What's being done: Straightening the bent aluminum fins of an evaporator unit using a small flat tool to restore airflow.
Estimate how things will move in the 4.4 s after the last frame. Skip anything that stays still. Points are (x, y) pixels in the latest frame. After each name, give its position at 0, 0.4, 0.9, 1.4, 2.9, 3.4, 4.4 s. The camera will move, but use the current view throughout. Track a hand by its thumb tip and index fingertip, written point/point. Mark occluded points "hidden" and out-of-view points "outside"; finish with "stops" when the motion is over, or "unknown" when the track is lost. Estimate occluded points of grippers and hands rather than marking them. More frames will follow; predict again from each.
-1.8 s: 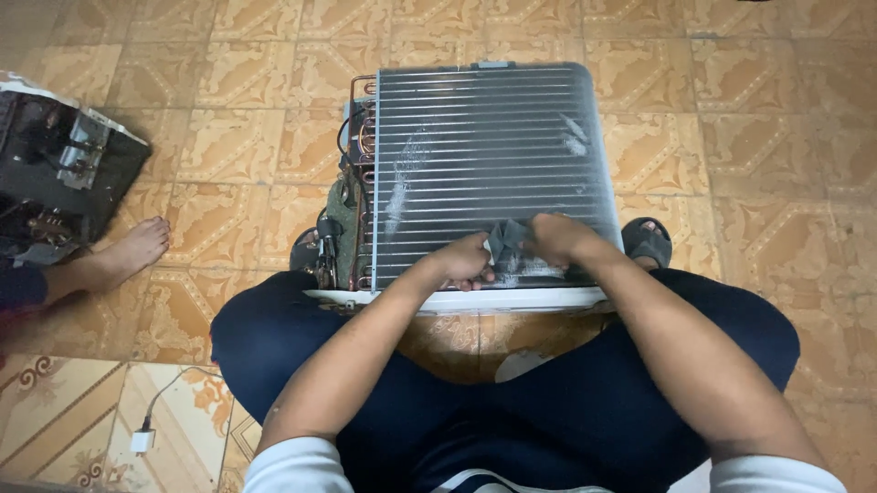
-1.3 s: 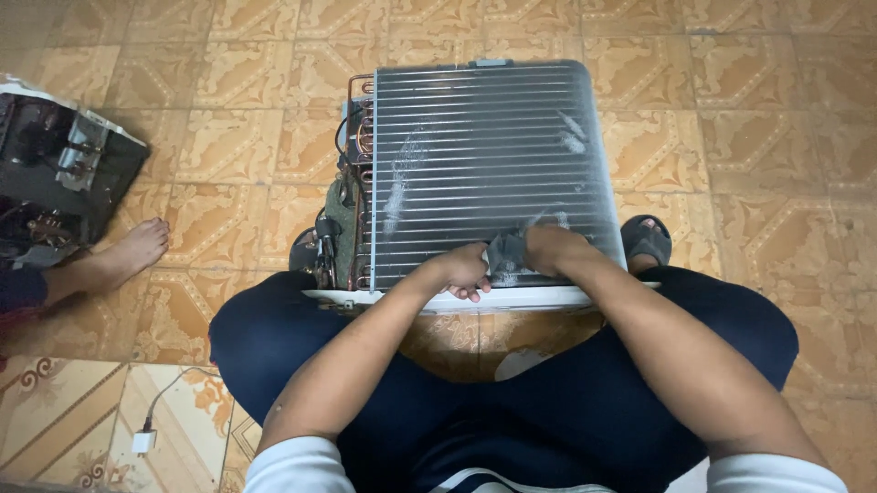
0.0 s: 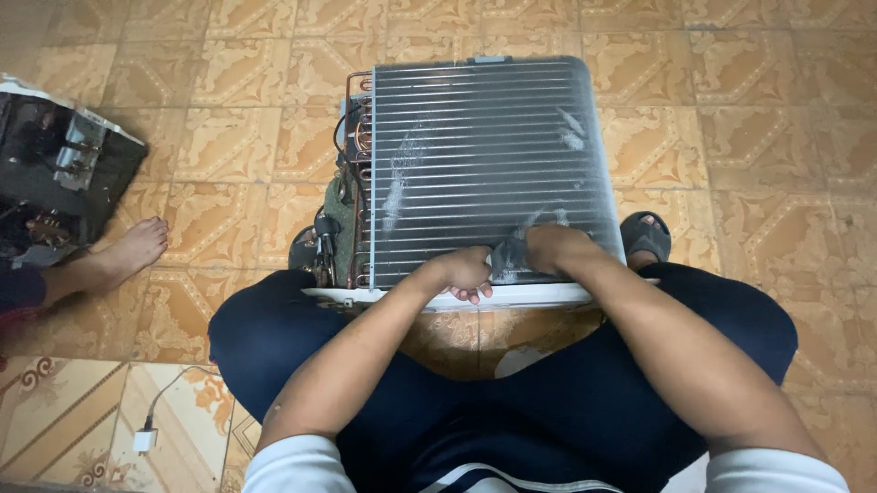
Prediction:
right hand: (538, 258)/(544, 263) (530, 257)/(539, 266) (537, 257)/(541, 264) (539, 260)/(540, 270) (538, 260)/(540, 270) (520, 264)/(531, 273) (532, 259)/(537, 268)

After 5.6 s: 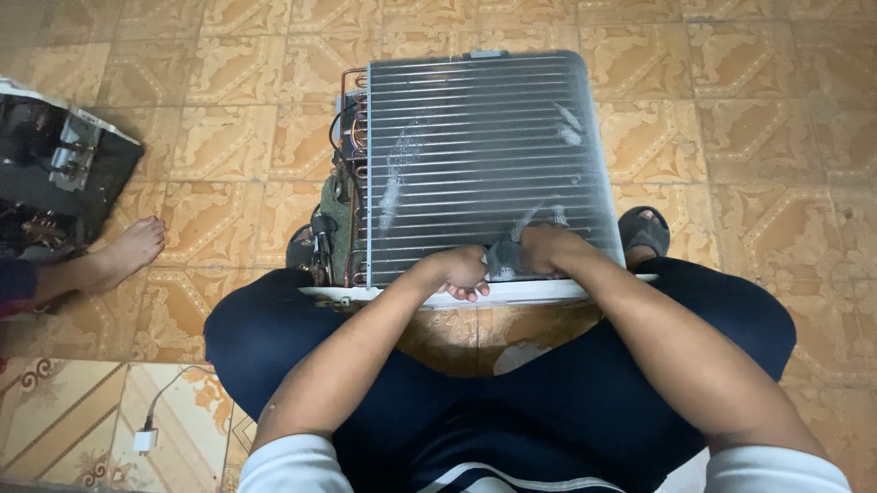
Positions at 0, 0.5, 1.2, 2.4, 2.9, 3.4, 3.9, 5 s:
right hand: (541, 264)/(538, 268) (537, 253)/(540, 266) (541, 266)/(540, 265) (532, 269)/(537, 282) (528, 251)/(534, 260) (542, 259)/(546, 268) (525, 265)/(541, 277) (536, 262)/(543, 267)

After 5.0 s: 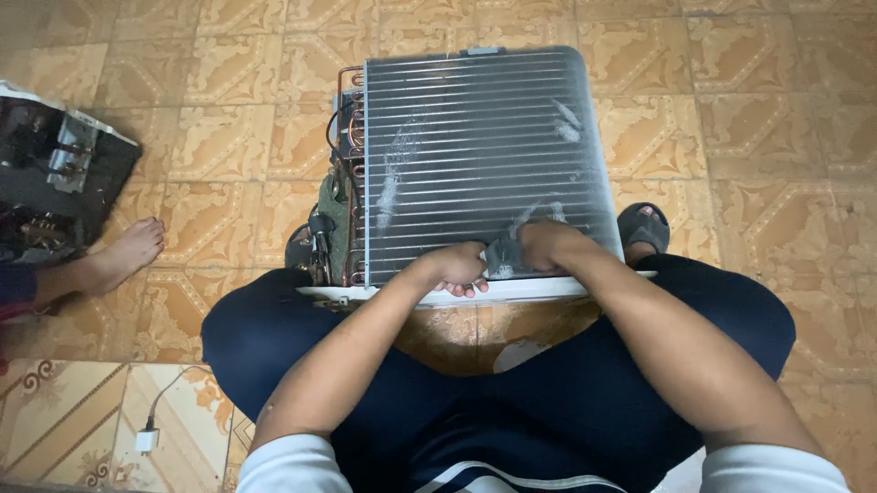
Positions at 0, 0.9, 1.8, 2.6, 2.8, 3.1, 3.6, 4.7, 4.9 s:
left hand: (479, 267)/(486, 259) (481, 255)/(485, 240) (482, 268)/(489, 259) (479, 260)/(482, 244) stops
right hand: (535, 261)/(543, 266) (530, 247)/(534, 254) (535, 256)/(537, 263) (525, 249)/(526, 246) (533, 247)/(533, 251) stops

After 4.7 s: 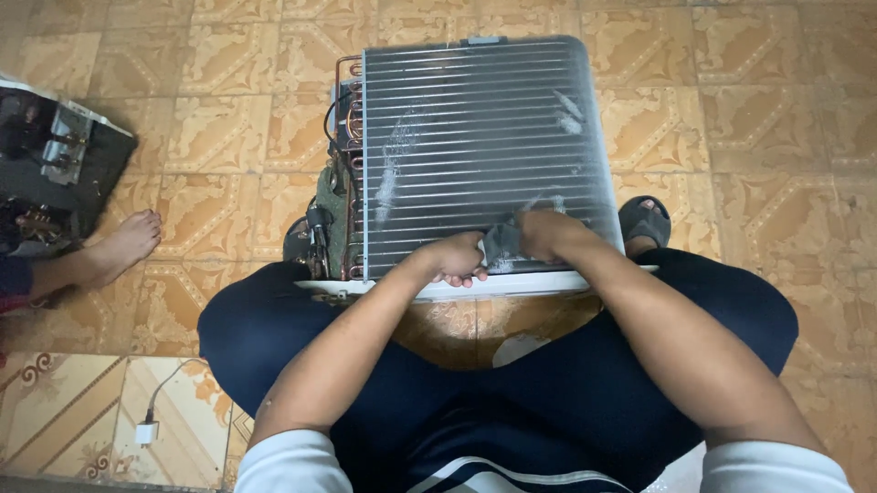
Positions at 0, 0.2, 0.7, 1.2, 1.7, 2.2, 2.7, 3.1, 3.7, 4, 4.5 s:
right hand: (531, 242)/(530, 246) (532, 240)/(532, 248) (530, 246)/(531, 256) (525, 232)/(523, 223) (532, 240)/(531, 244) (529, 238)/(526, 245) (522, 238)/(517, 219) (525, 231)/(523, 227) (528, 238)/(530, 245) (526, 247)/(529, 256) (544, 234)/(543, 234)

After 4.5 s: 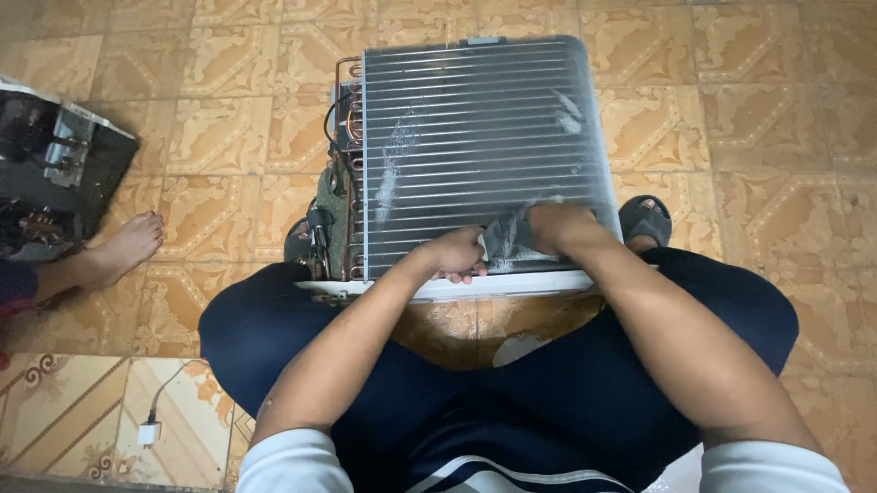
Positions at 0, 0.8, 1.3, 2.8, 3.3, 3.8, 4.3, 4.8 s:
right hand: (545, 234)/(544, 234) (539, 244)/(537, 247) (532, 238)/(530, 229) (539, 240)/(539, 247) (540, 243)/(539, 245) (526, 241)/(526, 227) (533, 235)/(532, 236) (533, 238)/(534, 242)

